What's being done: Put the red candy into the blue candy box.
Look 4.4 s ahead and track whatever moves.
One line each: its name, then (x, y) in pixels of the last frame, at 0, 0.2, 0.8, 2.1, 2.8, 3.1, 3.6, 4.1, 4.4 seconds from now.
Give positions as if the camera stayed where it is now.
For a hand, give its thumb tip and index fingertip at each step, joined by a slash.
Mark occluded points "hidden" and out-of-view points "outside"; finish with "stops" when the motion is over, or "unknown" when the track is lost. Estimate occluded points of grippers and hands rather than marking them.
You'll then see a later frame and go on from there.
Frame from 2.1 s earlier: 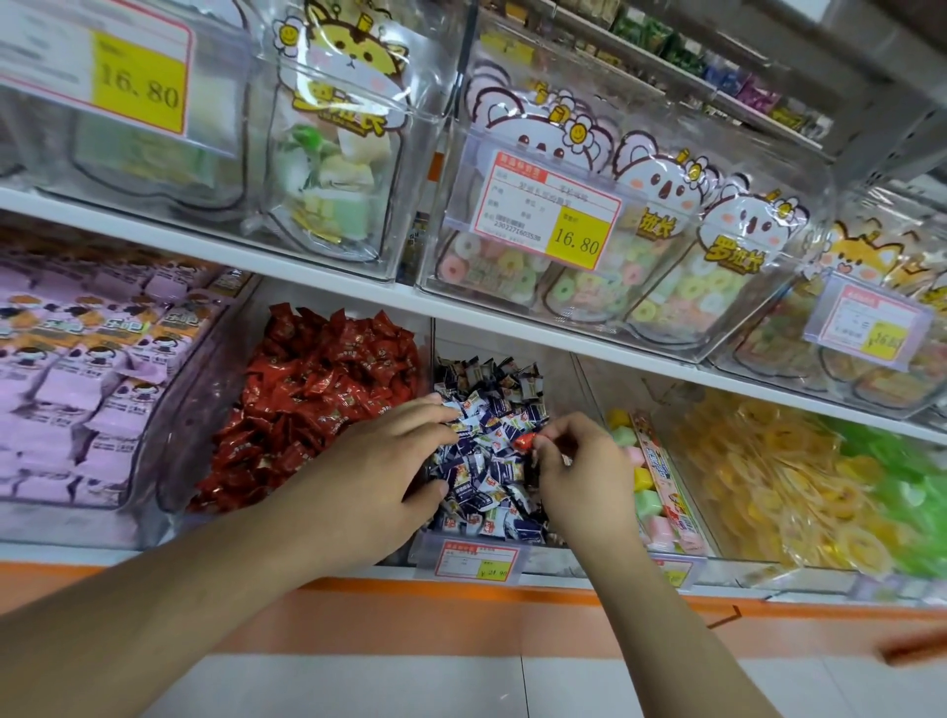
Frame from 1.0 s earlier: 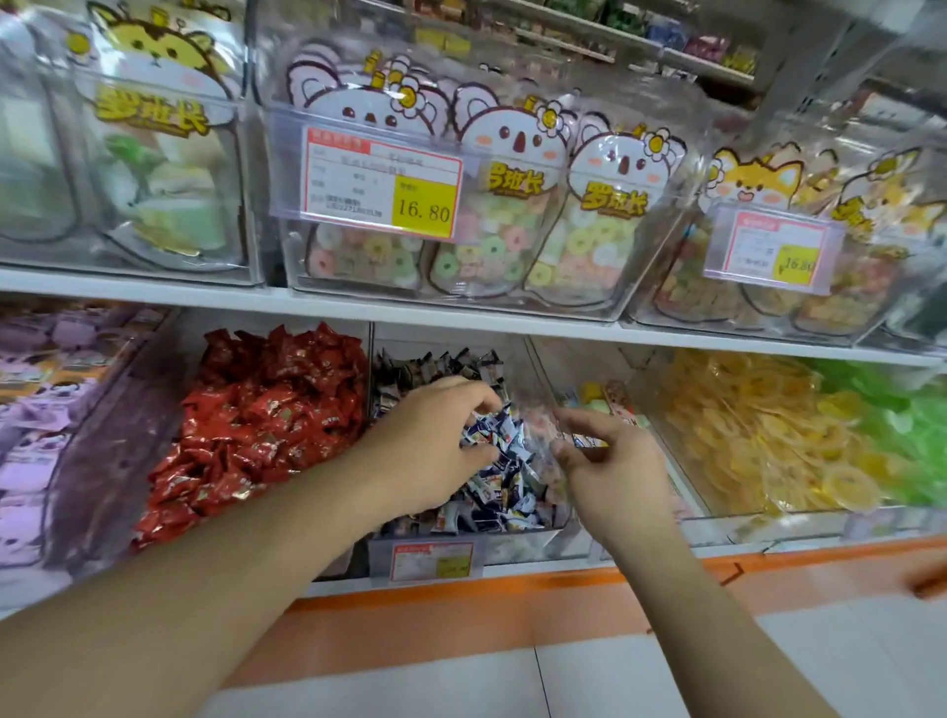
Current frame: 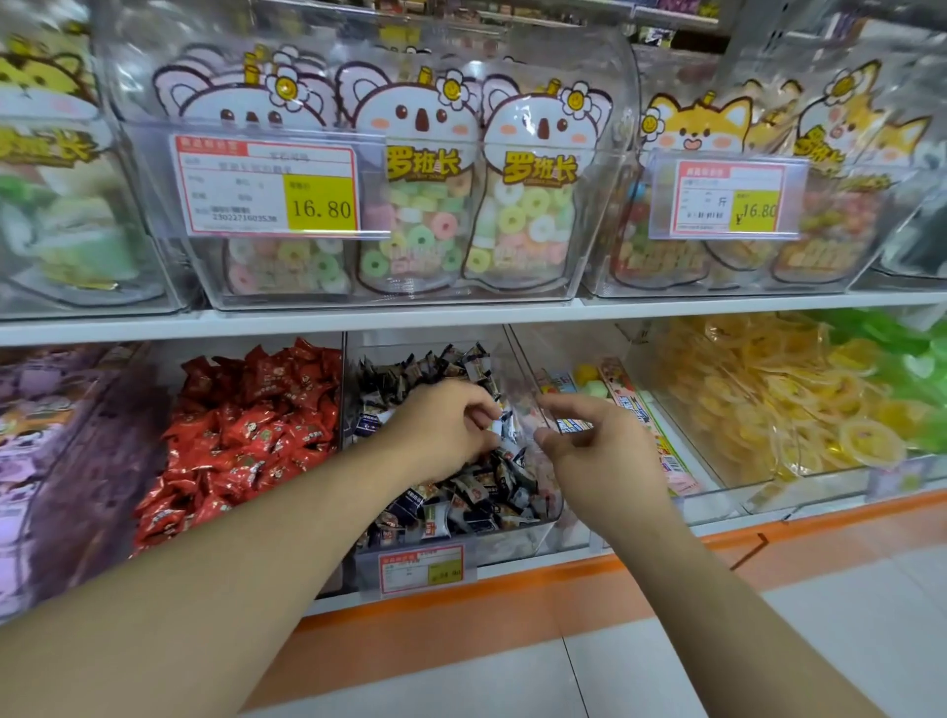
red wrapped candy: hidden hidden hidden hidden hidden (477, 436) (302, 428) hidden hidden
left hand: (495, 439)/(497, 419) (487, 448)/(497, 409) (484, 431)/(490, 435) (465, 426)/(478, 398) (446, 434)/(489, 425) (453, 426)/(482, 426) (306, 409)/(314, 393) (512, 478)/(520, 407) (524, 494)/(527, 462)

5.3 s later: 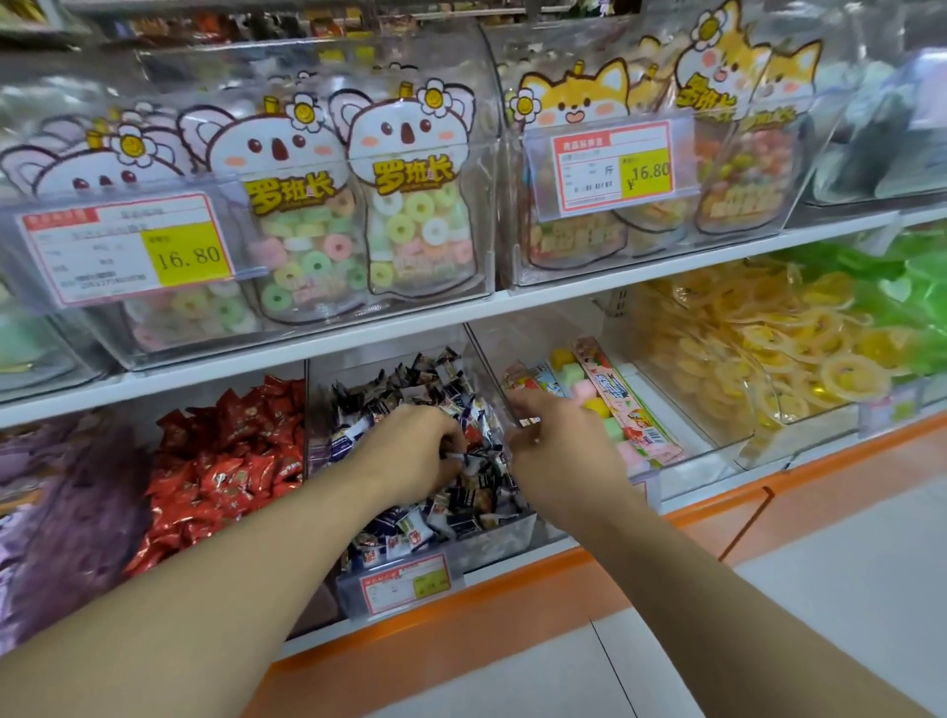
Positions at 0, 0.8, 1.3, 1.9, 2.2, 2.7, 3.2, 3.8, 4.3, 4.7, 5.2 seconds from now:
red wrapped candy: (471, 435) (482, 441) (301, 432) hidden hidden hidden hidden hidden hidden hidden hidden
red wrapped candy: hidden hidden hidden hidden hidden hidden hidden hidden (440, 468) (425, 435) hidden
left hand: (456, 461)/(459, 454) (482, 447)/(471, 439) (309, 445)/(306, 428) (460, 478)/(476, 456) (435, 454)/(456, 451) (458, 463)/(459, 456) (439, 436)/(448, 427) (431, 466)/(452, 444) (429, 470)/(449, 454) (418, 420)/(427, 416) (236, 458)/(234, 419)
right hand: (525, 429)/(506, 393) (526, 435)/(495, 409) (519, 428)/(508, 386) (522, 428)/(500, 392) (525, 432)/(500, 392) (523, 435)/(500, 404) (523, 429)/(502, 397) (522, 431)/(501, 402) (526, 431)/(501, 402) (522, 427)/(503, 392) (497, 439)/(495, 386)

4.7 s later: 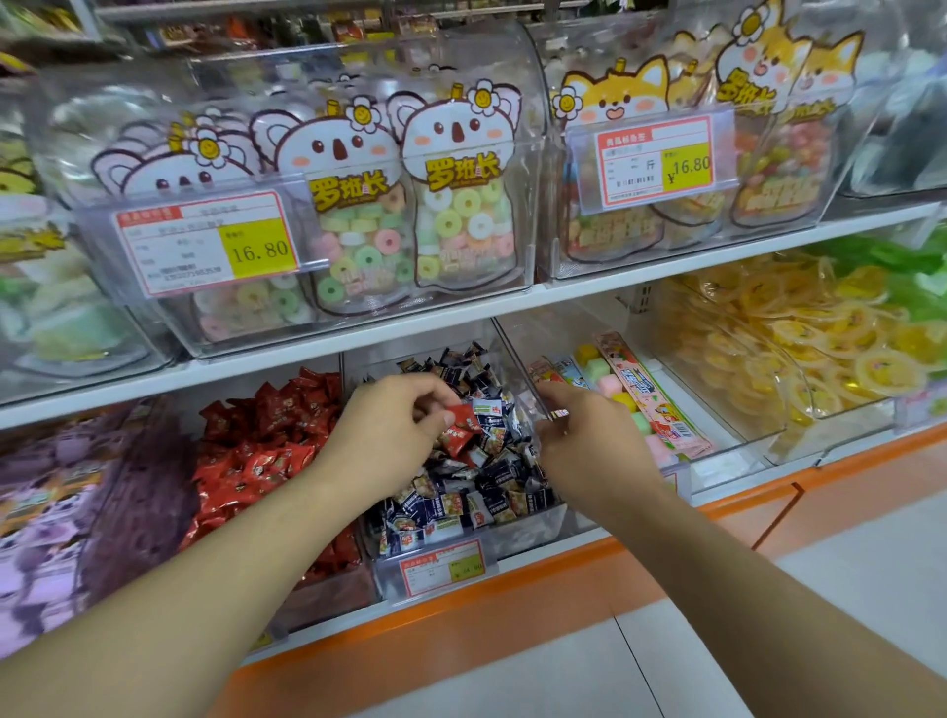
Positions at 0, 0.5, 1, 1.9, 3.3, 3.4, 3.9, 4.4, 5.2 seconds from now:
red wrapped candy: hidden hidden hidden hidden hidden (420, 476) (392, 440) hidden hidden
left hand: (451, 411)/(461, 407) (283, 444)/(280, 407) (466, 457)/(473, 444) (418, 412)/(428, 400) (357, 493)/(342, 410) (359, 491)/(344, 409) (360, 488)/(344, 409) (352, 491)/(351, 421) (373, 509)/(376, 445)
right hand: (553, 418)/(533, 384) (529, 429)/(526, 378) (556, 420)/(525, 383) (557, 428)/(523, 385) (423, 488)/(401, 487) (436, 475)/(409, 471) (416, 426)/(399, 431) (402, 491)/(387, 491) (431, 477)/(393, 488)

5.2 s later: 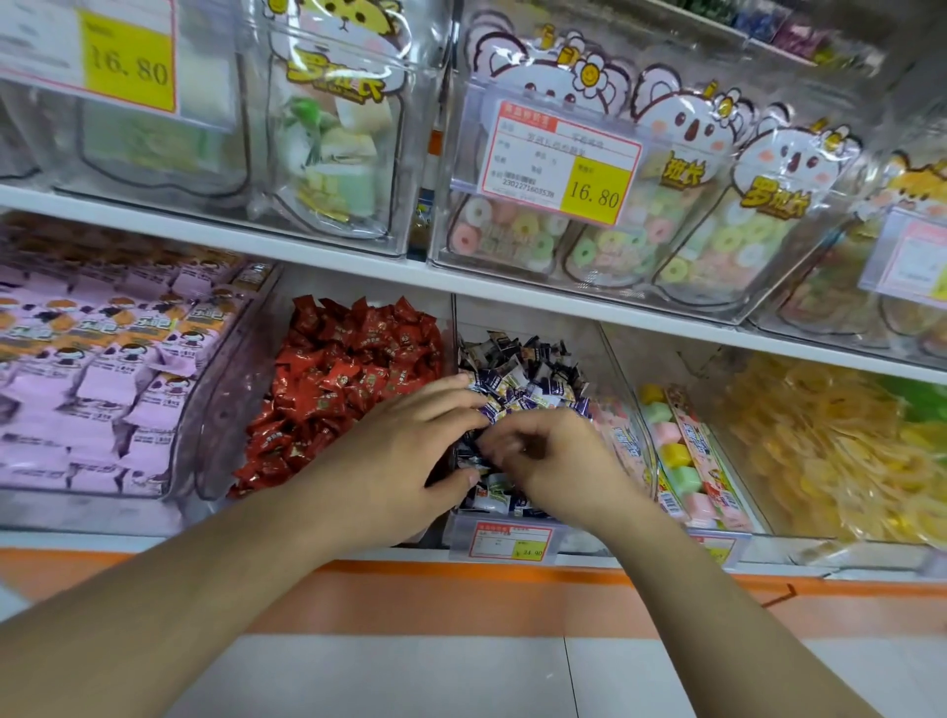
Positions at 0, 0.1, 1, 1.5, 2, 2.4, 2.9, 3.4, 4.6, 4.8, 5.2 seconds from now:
red wrapped candy: hidden hidden (508, 415) (446, 392) hidden hidden hidden hidden hidden hidden hidden
red wrapped candy: hidden hidden hidden hidden hidden (498, 445) (495, 451) (500, 409) hidden hidden hidden
red wrapped candy: hidden hidden hidden hidden hidden hidden hidden hidden (499, 407) (453, 389) hidden
left hand: (486, 465)/(497, 405) (486, 464)/(497, 404) (497, 447)/(495, 390) (354, 369)/(356, 359) (479, 460)/(495, 393) (472, 457)/(493, 402) (471, 456)/(493, 408) (494, 438)/(488, 381) (487, 430)/(477, 367) (456, 405)/(456, 396) (480, 454)/(491, 376)
right hand: (519, 453)/(483, 449) (511, 466)/(484, 448) (527, 401)/(525, 388) (479, 387)/(467, 372) (505, 462)/(476, 451) (504, 455)/(495, 430) (520, 452)/(499, 450) (528, 413)/(517, 398) (532, 405)/(520, 408) (503, 401)/(488, 398) (541, 470)/(508, 458)

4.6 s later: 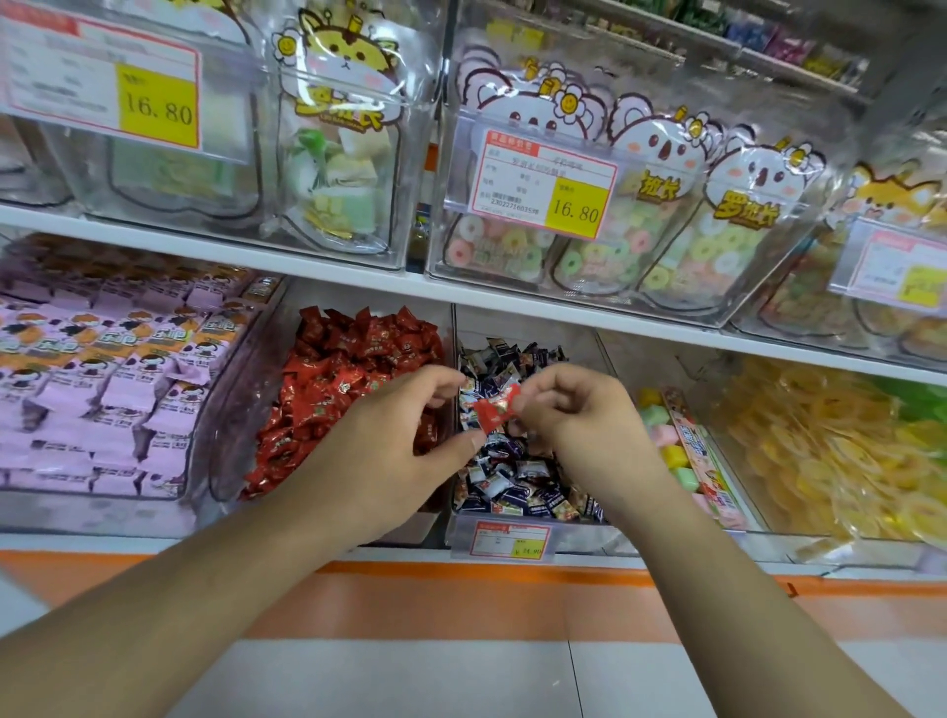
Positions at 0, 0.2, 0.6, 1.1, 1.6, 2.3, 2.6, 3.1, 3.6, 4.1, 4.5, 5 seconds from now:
red wrapped candy: (496, 410) (451, 393) hidden hidden hidden hidden hidden hidden hidden hidden hidden hidden
red wrapped candy: hidden hidden hidden hidden (519, 471) (508, 418) (445, 403) hidden hidden hidden hidden hidden
red wrapped candy: hidden hidden hidden hidden hidden (517, 485) (517, 485) (522, 484) (534, 459) (436, 390) hidden hidden
red wrapped candy: hidden hidden hidden hidden hidden hidden hidden hidden (518, 487) (518, 487) (529, 467) (541, 443)
left hand: (483, 432)/(474, 372) (454, 408)/(454, 400) (478, 454)/(488, 380) (481, 475)/(493, 400) (482, 475)/(494, 401) (495, 451)/(489, 380) (462, 408)/(460, 391) (478, 465)/(489, 396) (476, 466)/(490, 405) (447, 411)/(449, 399) (478, 469)/(492, 400) (472, 461)/(488, 410)
right hand: (528, 407)/(516, 411) (499, 404)/(485, 401) (539, 472)/(507, 460) (540, 456)/(526, 465) (541, 483)/(507, 450) (525, 421)/(525, 422) (508, 408)/(499, 400) (543, 480)/(516, 465) (552, 461)/(541, 461) (495, 408)/(484, 402) (536, 479)/(522, 486) (572, 444)/(560, 449)

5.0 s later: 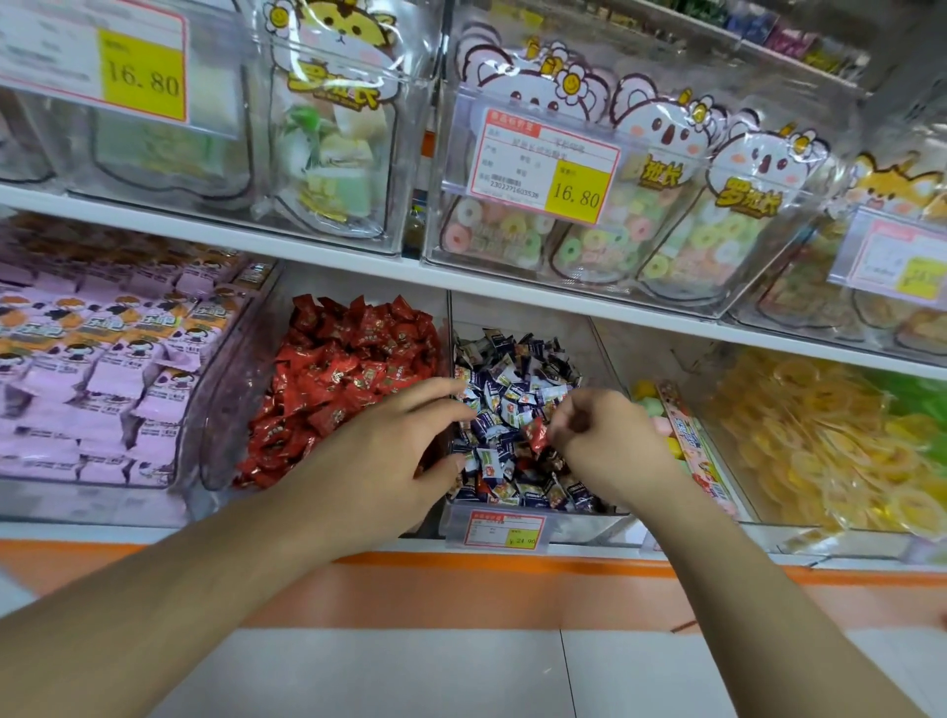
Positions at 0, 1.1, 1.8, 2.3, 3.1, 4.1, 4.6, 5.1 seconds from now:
red wrapped candy: hidden (484, 482) (462, 414) hidden hidden hidden hidden hidden
left hand: (467, 451)/(484, 399) (466, 456)/(488, 393) (486, 435)/(489, 386) (475, 456)/(495, 397) (470, 452)/(486, 397) (472, 458)/(486, 395) stops
right hand: (568, 435)/(556, 440) (500, 483)/(474, 465) (482, 405)/(483, 406) (515, 478)/(499, 477) (531, 429)/(524, 414) (554, 450)/(505, 411) (540, 458)/(518, 435) (537, 458)/(510, 424)

